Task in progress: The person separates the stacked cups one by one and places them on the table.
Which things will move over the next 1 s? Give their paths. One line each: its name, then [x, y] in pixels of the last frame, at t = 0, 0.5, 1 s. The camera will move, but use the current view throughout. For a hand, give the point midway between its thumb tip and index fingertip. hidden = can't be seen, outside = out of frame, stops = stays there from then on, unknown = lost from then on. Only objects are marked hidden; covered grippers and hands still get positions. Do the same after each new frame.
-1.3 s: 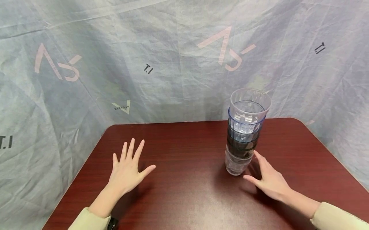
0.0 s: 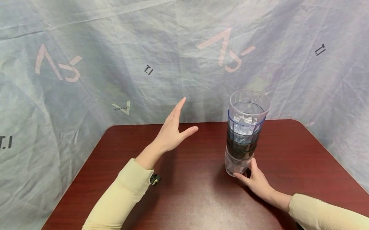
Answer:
left hand: [192, 112] [219, 101] [243, 102]

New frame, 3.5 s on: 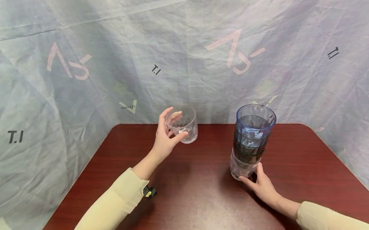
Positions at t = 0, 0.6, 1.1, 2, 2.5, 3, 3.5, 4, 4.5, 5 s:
clear plastic cup: [183, 125] [162, 139] [150, 136] [150, 140] stops
left hand: [180, 120] [160, 136] [149, 134] [148, 138] [148, 138] [146, 132] [171, 115] [208, 110] [232, 112] [248, 120]

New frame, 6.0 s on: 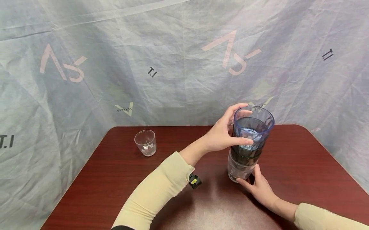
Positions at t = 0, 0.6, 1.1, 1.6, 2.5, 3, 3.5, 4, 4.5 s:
blue translucent cup: [253, 128] [251, 124] [230, 100] [194, 110] [174, 133] [173, 139] stops
left hand: [251, 123] [248, 119] [225, 97] [192, 106] [173, 131] [173, 135] [171, 138] [170, 138] [168, 128]

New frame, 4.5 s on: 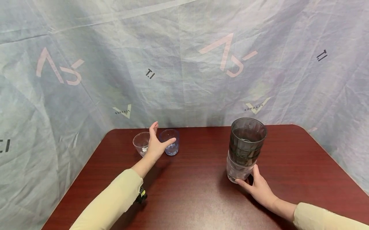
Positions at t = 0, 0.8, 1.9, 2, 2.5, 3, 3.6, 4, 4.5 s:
dark gray translucent cup: [248, 138] [248, 138] [248, 138] [248, 138] [248, 138] [248, 138] [248, 137] [247, 135] [241, 118]
left hand: [166, 130] [193, 116] [236, 121] [238, 122] [244, 129] [246, 133] [246, 134] [245, 132] [237, 115]

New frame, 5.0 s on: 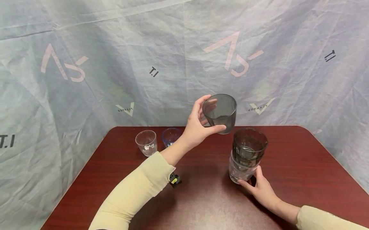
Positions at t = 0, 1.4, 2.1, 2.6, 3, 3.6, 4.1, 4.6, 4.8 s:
dark gray translucent cup: [220, 114] [199, 140] stops
left hand: [217, 111] [199, 136] [198, 138] [197, 136] [196, 122] [223, 123] [241, 136] [247, 144] [248, 145]

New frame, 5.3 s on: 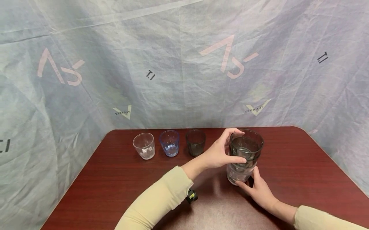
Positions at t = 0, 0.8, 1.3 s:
dark gray faceted cup: [246, 148] [246, 145] [239, 129]
left hand: [243, 147] [243, 143] [235, 128]

